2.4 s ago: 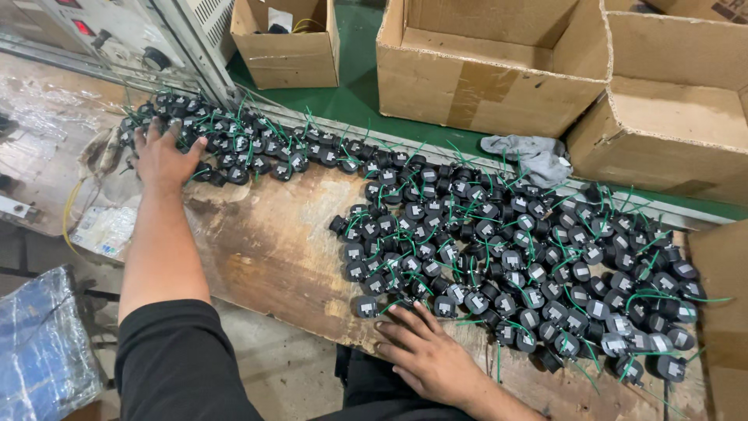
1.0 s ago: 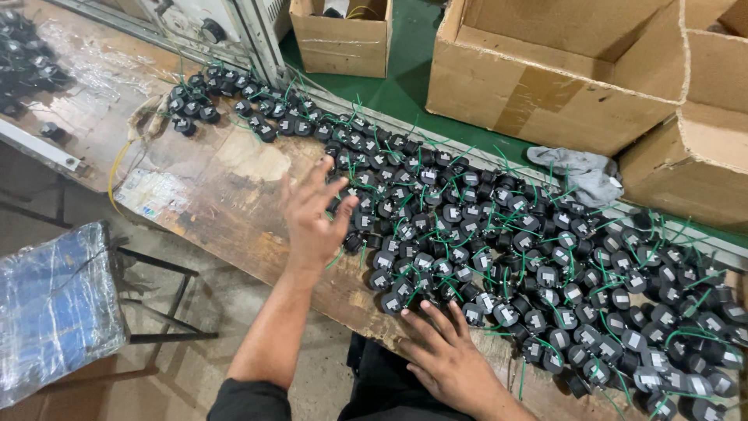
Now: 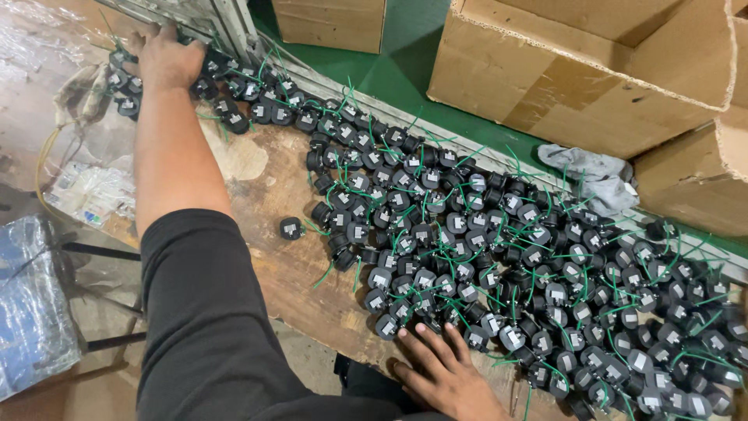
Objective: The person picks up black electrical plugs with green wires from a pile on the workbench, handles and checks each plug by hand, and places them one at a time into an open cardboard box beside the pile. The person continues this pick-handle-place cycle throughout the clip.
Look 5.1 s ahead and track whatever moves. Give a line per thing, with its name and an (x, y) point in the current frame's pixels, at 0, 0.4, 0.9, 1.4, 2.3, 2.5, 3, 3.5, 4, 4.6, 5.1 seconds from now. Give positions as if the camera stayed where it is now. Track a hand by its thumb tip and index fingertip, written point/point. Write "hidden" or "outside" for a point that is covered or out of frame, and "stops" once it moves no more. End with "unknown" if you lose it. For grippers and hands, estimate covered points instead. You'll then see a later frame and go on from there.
bunch of black plugs with green wires: (181, 61) (226, 110) (280, 185) (291, 218) (299, 239) stops
left hand: (213, 32)/outside (250, 84)/(232, 50) (318, 180)/(297, 146) (325, 195)/(302, 168) (309, 253)/(236, 229) (321, 259)/(254, 234) (406, 302)/(404, 299) outside outside outside outside
right hand: (408, 385)/(395, 361) (411, 392)/(398, 366) (413, 397)/(402, 372) (415, 409)/(407, 382) (423, 416)/(419, 392) (424, 415)/(419, 398) outside outside/(539, 389) outside outside outside

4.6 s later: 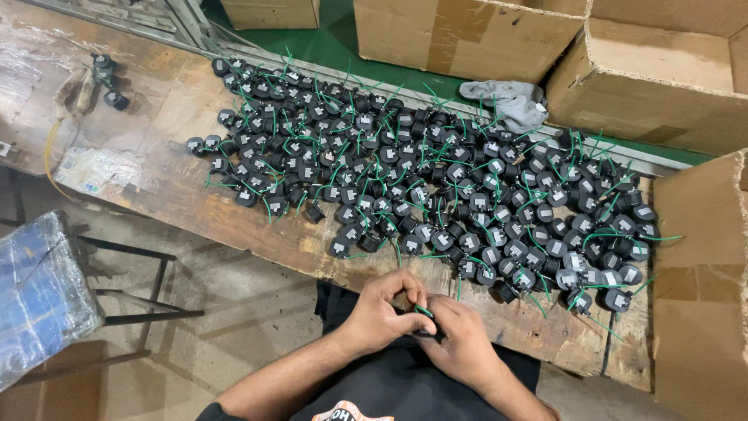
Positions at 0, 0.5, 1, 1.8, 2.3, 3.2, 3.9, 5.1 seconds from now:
black plug with green wire: (423, 324) (440, 322) (450, 306) hidden hidden hidden hidden hidden
black plug with green wire: (340, 247) (340, 247) (344, 256) (431, 303) (436, 302) hidden (455, 286) hidden
black plug with green wire: (313, 213) (313, 213) (313, 213) (313, 213) (313, 213) (435, 282) (468, 308) (452, 304)
left hand: (432, 329)/(410, 304) (416, 324)/(409, 303) (343, 245)/(339, 240) (428, 286)/(433, 280) (408, 284)/(390, 269) (422, 269)/(428, 260) (369, 186)/(365, 177) (433, 264)/(440, 255)
right hand: (419, 337)/(423, 316) (425, 318)/(435, 303) (427, 310)/(431, 286) (415, 317)/(416, 286) (424, 307)/(433, 286) (420, 298)/(427, 264) (433, 300)/(462, 296) (423, 306)/(431, 263)

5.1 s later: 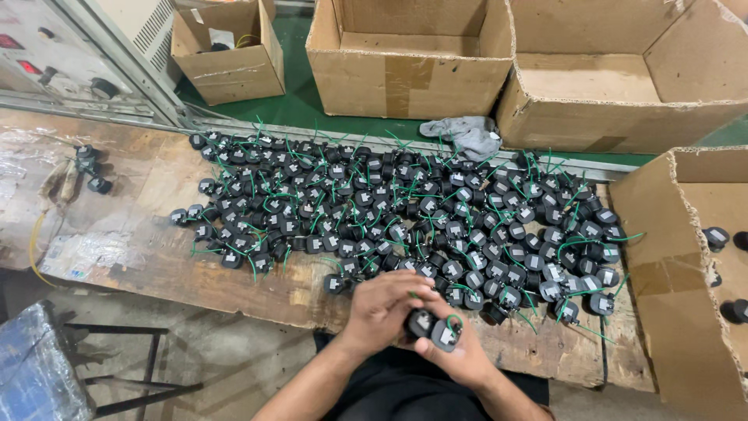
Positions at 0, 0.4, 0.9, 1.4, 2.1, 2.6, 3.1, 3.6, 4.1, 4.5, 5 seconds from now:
black plug with green wire: (445, 334) (448, 342) (701, 303) hidden hidden hidden hidden hidden hidden hidden hidden
black plug with green wire: (421, 322) (431, 321) (683, 272) hidden hidden hidden hidden hidden hidden hidden hidden
black plug with green wire: (334, 283) (334, 283) (334, 286) (338, 274) (421, 330) (439, 322) hidden hidden hidden hidden hidden
black plug with green wire: hidden hidden hidden (357, 286) (357, 286) (351, 290) (421, 302) (425, 323) (419, 337) (435, 324) hidden
black plug with green wire: hidden hidden hidden (351, 269) (351, 269) (351, 269) (351, 269) (351, 269) (351, 269) (344, 278) (422, 326)
left hand: (418, 298)/(423, 288) (426, 322)/(409, 312) (348, 285)/(333, 278) (329, 276)/(326, 270) (423, 323)/(404, 313) (354, 298)/(350, 279) (407, 318)/(412, 307) (413, 323)/(428, 309) (401, 317)/(392, 308) (336, 276)/(336, 268) (413, 311)/(414, 303)
right hand: (417, 342)/(419, 297) (426, 334)/(431, 305) (654, 278)/(659, 262) (586, 276)/(598, 244) (414, 339)/(416, 315) (427, 325)/(424, 295) (416, 325)/(411, 288) (424, 339)/(412, 316) (407, 351)/(409, 327) (419, 330)/(410, 306) (408, 348)/(408, 312)

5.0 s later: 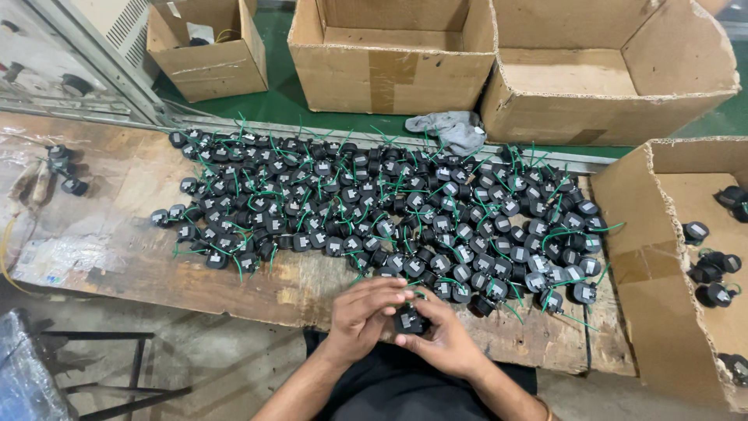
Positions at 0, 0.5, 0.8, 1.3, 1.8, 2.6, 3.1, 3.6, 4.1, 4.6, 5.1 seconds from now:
black plug with green wire: (409, 320) (425, 322) (427, 326) (422, 328) (418, 333) (434, 325) (457, 309) (455, 314) (462, 314) (468, 306) (465, 315)
black plug with green wire: (334, 246) (334, 246) (332, 247) (398, 318) (394, 326) (407, 314) (442, 289) (438, 293) (443, 294) (462, 283) (456, 293)
black plug with green wire: hidden hidden hidden hidden hidden hidden (316, 257) (415, 309) (422, 310) (433, 287) (421, 315)
black plug with green wire: hidden hidden hidden hidden hidden hidden (348, 265) (348, 265) (352, 275) (355, 285) (424, 291)
left hand: (400, 305)/(401, 298) (361, 277)/(353, 266) (330, 258)/(329, 253) (397, 295)/(398, 292) (380, 307)/(368, 298) (333, 277)/(335, 267) (313, 260)/(308, 248) (390, 301)/(393, 292) (385, 280)/(367, 269) (348, 285)/(346, 272) (411, 304)/(411, 295)
right hand: (396, 342)/(396, 306) (395, 334)/(411, 318) (393, 337)/(416, 323) (392, 338)/(398, 303) (390, 346)/(393, 315) (398, 337)/(401, 307) (431, 308)/(431, 274) (423, 317)/(430, 282) (436, 318)/(441, 280) (452, 307)/(451, 267) (434, 321)/(442, 283)

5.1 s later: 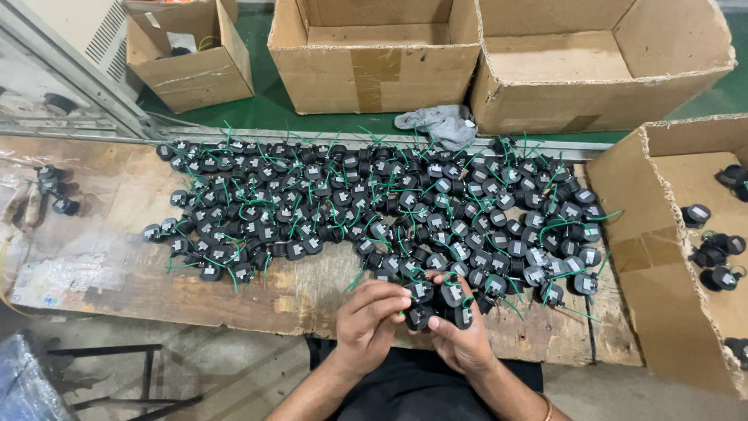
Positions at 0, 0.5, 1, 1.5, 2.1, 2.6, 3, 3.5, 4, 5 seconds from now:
black plug with green wire: (463, 315) (461, 330) (452, 330) (526, 297) hidden hidden hidden hidden hidden hidden
black plug with green wire: (452, 294) (452, 309) (440, 311) (520, 274) hidden hidden hidden hidden hidden hidden
black plug with green wire: (418, 317) (414, 329) (404, 337) (476, 288) hidden hidden hidden hidden hidden hidden
black plug with green wire: (420, 292) (420, 304) (409, 312) (489, 266) hidden hidden hidden hidden hidden hidden
black plug with green wire: hidden hidden hidden hidden hidden hidden (378, 237) (422, 310) (420, 318) hidden
left hand: (406, 307)/(405, 299) (409, 315)/(394, 308) (403, 303)/(397, 296) (341, 266)/(336, 260) (362, 250)/(363, 231) (360, 220)/(358, 201) (360, 227)/(360, 218) (418, 298)/(419, 286) (412, 287)/(405, 265) (428, 302)/(435, 291)
right hand: (431, 322)/(438, 282) (425, 337)/(437, 298) (419, 339)/(425, 306) (492, 297)/(506, 260) outside (595, 268)/(612, 237) (480, 286)/(487, 243) (414, 328)/(408, 304) (424, 331)/(414, 302) (418, 323)/(424, 293)

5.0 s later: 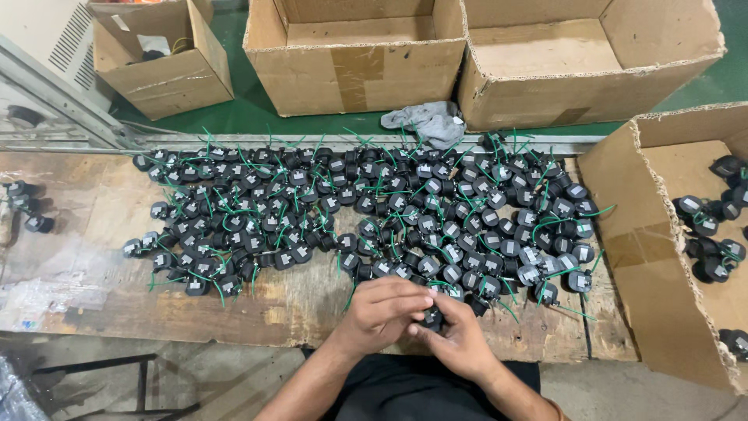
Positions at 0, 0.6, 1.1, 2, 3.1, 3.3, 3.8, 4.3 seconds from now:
black plug with green wire: (430, 318) (422, 331) (440, 326) hidden hidden hidden hidden hidden
black plug with green wire: hidden hidden hidden (428, 323) (448, 334) (454, 331) (446, 329) (447, 328)
black plug with green wire: hidden hidden hidden hidden hidden (337, 183) (429, 310) (425, 315)
left hand: (420, 310)/(427, 300) (397, 246)/(384, 243) (366, 190)/(368, 183) (435, 311)/(418, 303) (339, 180)/(339, 172) (326, 180)/(331, 170) (422, 285)/(439, 279) (435, 312)/(431, 279)
right hand: (412, 330)/(417, 298) (410, 344)/(411, 322) (425, 328)/(417, 321) (417, 332)/(423, 308) (412, 337)/(435, 326) (418, 334)/(439, 325) (416, 329)/(433, 283) (423, 326)/(423, 298)

